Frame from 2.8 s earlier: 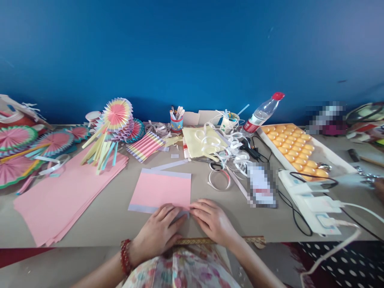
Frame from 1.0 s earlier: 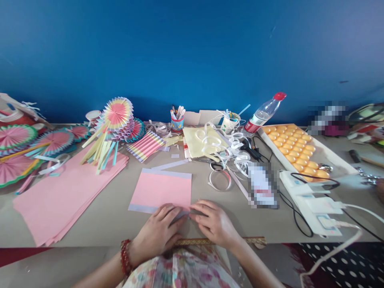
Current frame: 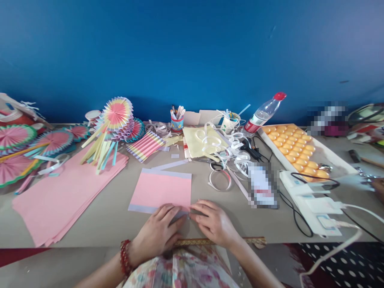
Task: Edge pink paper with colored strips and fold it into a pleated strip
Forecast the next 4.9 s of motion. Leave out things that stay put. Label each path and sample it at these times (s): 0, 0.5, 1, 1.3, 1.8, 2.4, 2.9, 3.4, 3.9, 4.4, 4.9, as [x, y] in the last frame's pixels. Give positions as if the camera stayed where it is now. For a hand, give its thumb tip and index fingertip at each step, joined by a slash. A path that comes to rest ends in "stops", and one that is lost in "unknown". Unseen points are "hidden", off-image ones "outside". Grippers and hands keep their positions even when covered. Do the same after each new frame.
short lavender paper strip: hidden hidden hidden hidden hidden hidden hidden hidden hidden [171, 219] [197, 216]
left hand: [179, 232]/[186, 217] [178, 232]/[187, 217] [177, 232]/[186, 217] [178, 232]/[186, 217] [178, 231]/[186, 217] [177, 231]/[186, 217] [169, 219]/[177, 205] [164, 224]/[171, 206] [153, 217]/[158, 202] [153, 214]/[158, 202] [177, 223]/[184, 210]
right hand: [200, 218]/[189, 217] [199, 218]/[189, 217] [199, 219]/[189, 217] [201, 222]/[189, 217] [201, 225]/[189, 220] [199, 225]/[190, 221] [192, 223]/[186, 210] [190, 228]/[184, 210] [183, 217]/[181, 209] [192, 208]/[181, 195] [204, 204]/[197, 192]

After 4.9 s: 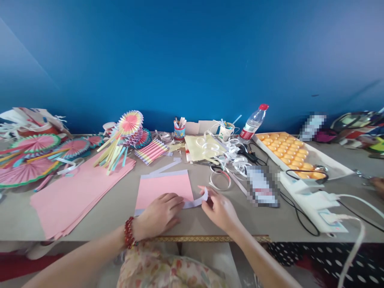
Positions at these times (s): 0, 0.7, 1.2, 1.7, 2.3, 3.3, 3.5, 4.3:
pink paper sheet with lavender edges: [164, 191] [165, 193] [165, 192] [165, 193] [166, 192] [165, 196] [163, 196] [172, 194]
short lavender paper strip: [198, 201] [210, 203] [210, 205] [210, 207] [208, 179] stops
left hand: [180, 220]/[187, 207] [192, 227]/[195, 204] [192, 226]/[194, 204] [192, 229]/[194, 204] [188, 216]/[193, 205] [168, 199]/[173, 186] [155, 180]/[158, 171] [153, 177]/[151, 179]
right hand: [206, 200]/[199, 190] [217, 199]/[214, 198] [218, 202]/[214, 203] [220, 205]/[216, 205] [220, 182]/[216, 175] [193, 195]/[187, 184] [188, 188]/[183, 174] [190, 171]/[188, 171]

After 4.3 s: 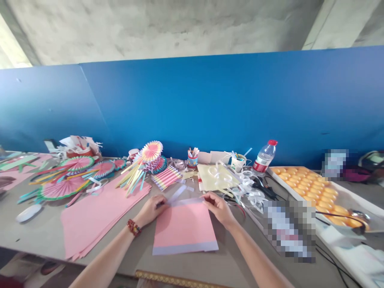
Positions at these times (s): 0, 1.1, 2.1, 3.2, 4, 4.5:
pink paper sheet with lavender edges: [184, 225] [187, 225] [197, 245] [200, 255] [199, 248] [199, 253]
long lavender paper strip: [178, 193] [184, 192] [193, 193] [191, 204] stops
left hand: [167, 203]/[164, 205] [174, 203]/[173, 201] [183, 216]/[183, 217] [183, 222]/[188, 223] stops
right hand: [203, 201]/[200, 200] [210, 204]/[208, 207] [197, 214]/[195, 219] [192, 221]/[192, 222] [194, 219]/[193, 219] [194, 219]/[193, 219]

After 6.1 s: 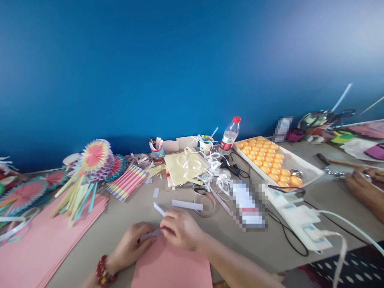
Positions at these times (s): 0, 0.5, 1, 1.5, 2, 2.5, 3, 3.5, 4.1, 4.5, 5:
pink paper sheet with lavender edges: [173, 266] [168, 268] [168, 269] [170, 269] [160, 259] [157, 252] stops
short lavender paper strip: [187, 205] [187, 205] [187, 205] [187, 205] [187, 205] [187, 205] [187, 205] [187, 205] [181, 203] [142, 203] [142, 203]
long lavender paper strip: [160, 210] [160, 210] [163, 210] [172, 189] [167, 185] stops
left hand: [154, 236]/[153, 239] [154, 235]/[153, 235] [153, 238]/[153, 235] [153, 238]/[155, 235] [143, 226]/[141, 232] [140, 220]/[137, 227] [150, 239]/[155, 214] [139, 262]/[141, 224] unknown
right hand: [164, 230]/[162, 231] [167, 227]/[164, 231] [166, 228]/[164, 233] [168, 216]/[161, 204] [168, 221]/[162, 221] [168, 217]/[165, 216] [170, 216]/[164, 215] [168, 224]/[165, 223] [186, 202]/[181, 203] [164, 215]/[158, 205] [166, 228]/[162, 221]

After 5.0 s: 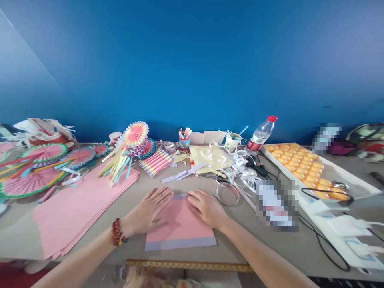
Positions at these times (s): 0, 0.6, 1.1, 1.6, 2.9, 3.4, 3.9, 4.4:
left hand: [170, 223]/[175, 194] [179, 225]/[185, 196] [170, 225]/[177, 198] [151, 224]/[156, 197] [154, 229]/[157, 199] [161, 231]/[165, 202] [160, 266]/[171, 230] [153, 265]/[167, 244]
right hand: [190, 206]/[186, 200] [191, 206]/[186, 199] [191, 206]/[186, 196] [192, 208]/[188, 195] [200, 213]/[201, 196] [202, 212]/[201, 196] [206, 263]/[197, 224] [208, 273]/[200, 231]

